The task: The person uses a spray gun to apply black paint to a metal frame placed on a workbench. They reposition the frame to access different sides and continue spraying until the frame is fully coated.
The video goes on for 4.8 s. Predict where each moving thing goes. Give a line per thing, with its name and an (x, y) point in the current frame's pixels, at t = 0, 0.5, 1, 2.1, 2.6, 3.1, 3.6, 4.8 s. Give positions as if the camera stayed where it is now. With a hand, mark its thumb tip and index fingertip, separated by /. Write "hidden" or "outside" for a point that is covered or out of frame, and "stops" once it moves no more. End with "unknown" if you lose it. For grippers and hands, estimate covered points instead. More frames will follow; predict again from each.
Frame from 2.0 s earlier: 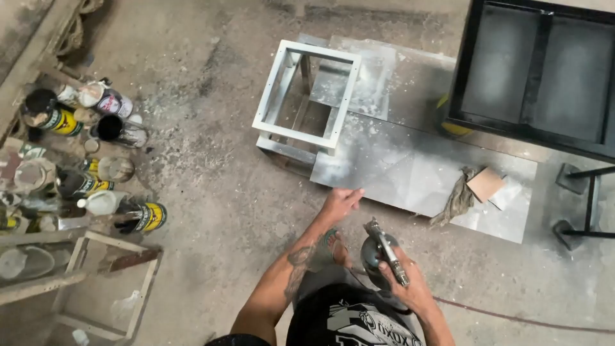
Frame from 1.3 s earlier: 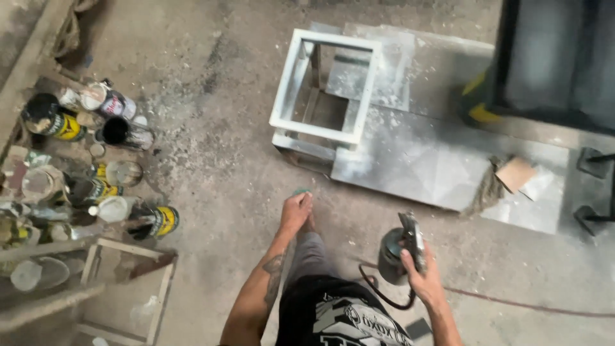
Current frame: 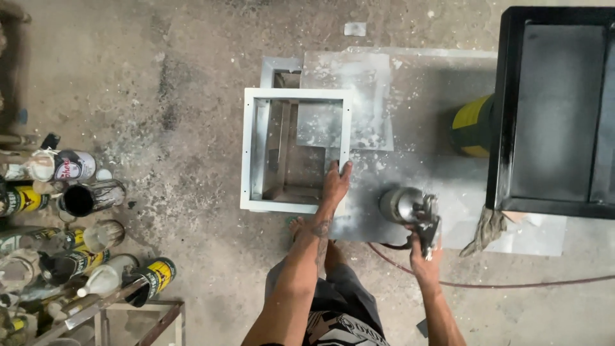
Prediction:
square metal frame with short legs: (296, 151) (296, 151) (296, 152) (244, 144) (127, 195) (238, 171) (291, 165) (298, 164)
left hand: (352, 161)/(343, 162) (350, 108)/(351, 129) (349, 122)/(350, 131) (227, 107)/(234, 116) (101, 176)/(110, 156) (178, 145)/(187, 134) (252, 141)/(241, 131) (265, 149)/(256, 141)
right hand: (414, 233)/(412, 227) (408, 247)/(429, 233) (404, 256)/(430, 238) (374, 299)/(374, 298) (292, 163)/(280, 159) (305, 180)/(295, 187) (337, 177)/(335, 187) (335, 178)/(345, 180)

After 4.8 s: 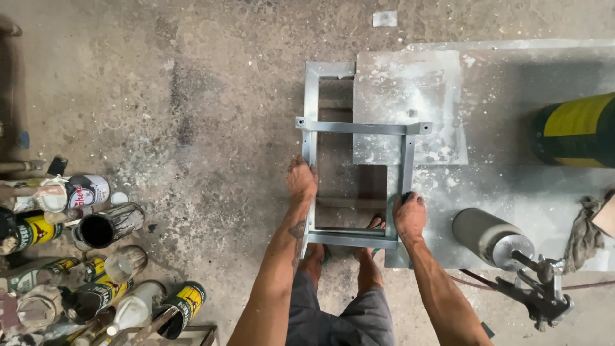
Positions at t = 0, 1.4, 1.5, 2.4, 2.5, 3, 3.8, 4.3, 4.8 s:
metal spray gun with paint cup: (514, 256) (512, 248) (512, 244) outside outside (448, 324) (373, 323) (338, 295) (344, 299)
left hand: (315, 169)/(301, 160) outside (295, 344)/outside outside outside (419, 326)/(428, 319) (381, 324)/(385, 321) (360, 326)/(364, 320) (297, 333)/(302, 323)
right hand: (397, 197)/(408, 199) (534, 264)/(529, 254) (511, 256)/(549, 250) outside outside/(432, 328) (433, 312)/(439, 308) (364, 311)/(375, 305) (329, 287)/(344, 284) (334, 281)/(347, 280)

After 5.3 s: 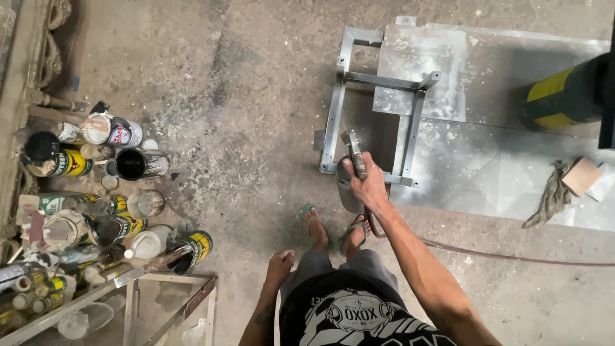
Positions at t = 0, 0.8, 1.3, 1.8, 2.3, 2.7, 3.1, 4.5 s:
metal spray gun with paint cup: (353, 169) (359, 174) (370, 184) (444, 171) (461, 160) (463, 176) (461, 153) (450, 163)
left hand: (294, 253)/(295, 249) (290, 253)/(293, 249) (290, 248)/(291, 246) (309, 266)/(311, 265) (367, 297)/(373, 306) (370, 286)/(371, 282) stops
right hand: (346, 161)/(358, 168) (358, 171)/(361, 175) (360, 177)/(369, 180) (441, 155)/(455, 181) (448, 153)/(458, 157) (444, 170)/(460, 173) (445, 146)/(459, 150) (427, 157)/(442, 160)

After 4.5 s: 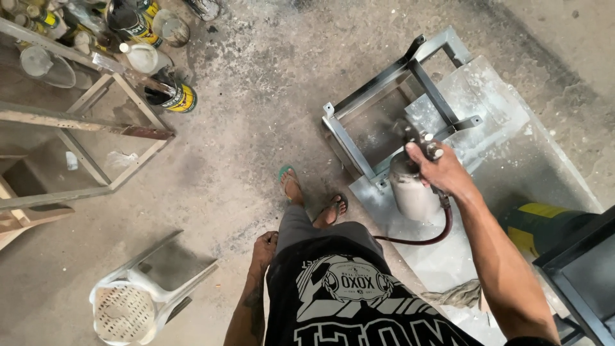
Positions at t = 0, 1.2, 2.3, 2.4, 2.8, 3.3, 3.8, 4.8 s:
metal spray gun with paint cup: (417, 169) (294, 184) (356, 124) (348, 123) (327, 132) (356, 123) (365, 106) (355, 101)
left hand: (276, 230)/(280, 231) (264, 221)/(256, 223) (218, 156)/(214, 163) (220, 140)/(219, 146) (234, 63)/(234, 70) (252, 91)/(250, 96) (241, 77)/(240, 83) (242, 79)/(241, 85)
right hand: (406, 147)/(413, 164) (291, 178)/(298, 192) (357, 113)/(356, 128) (352, 110)/(351, 125) (329, 114)/(328, 136) (355, 108)/(353, 124) (368, 86)/(361, 106) (352, 86)/(351, 104)

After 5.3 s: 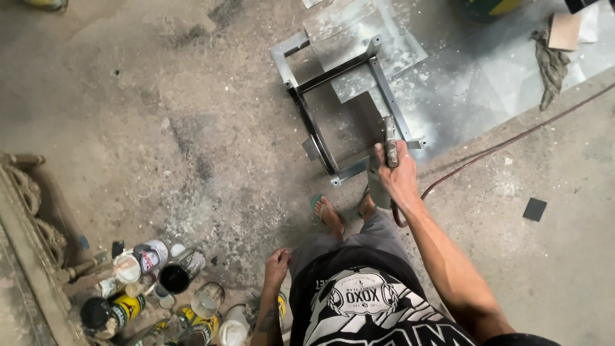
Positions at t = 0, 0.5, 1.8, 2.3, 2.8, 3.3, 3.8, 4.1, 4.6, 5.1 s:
metal spray gun with paint cup: (387, 154) (382, 157) (400, 222) (425, 243) (411, 262) (424, 266) (431, 260) (438, 260) (438, 262) (421, 262)
left hand: (287, 250)/(291, 249) (284, 249)/(287, 247) (293, 248)/(293, 246) (312, 262)/(310, 260) (315, 281)/(314, 278) (321, 288)/(322, 285) stops
right hand: (385, 148)/(384, 150) (376, 152)/(379, 157) (386, 227)/(396, 223) (415, 238)/(417, 247) (396, 269)/(404, 262) (411, 264)/(418, 260) (420, 257)/(423, 252) (439, 244)/(444, 261) (431, 247)/(437, 260) (412, 257)/(418, 249)

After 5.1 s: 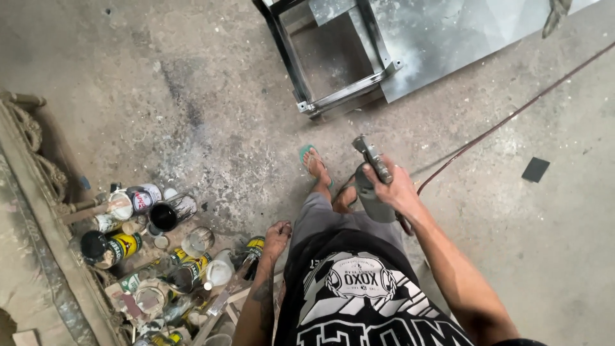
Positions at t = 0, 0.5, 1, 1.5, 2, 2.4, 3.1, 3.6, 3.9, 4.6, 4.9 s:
metal spray gun with paint cup: (374, 177) (386, 175) (391, 179) (462, 139) (511, 50) outside outside outside outside outside outside
left hand: (289, 223)/(292, 221) (285, 219)/(289, 220) (294, 213)/(295, 214) (321, 187)/(323, 197) (354, 145)/(354, 147) (405, 181)/(406, 181) (458, 172)/(457, 169) (468, 164)/(466, 161) stops
right hand: (362, 168)/(374, 167) (371, 168)/(382, 175) (376, 172)/(386, 177) (454, 125)/(456, 126) (496, 39)/(496, 46) outside outside outside outside outside outside

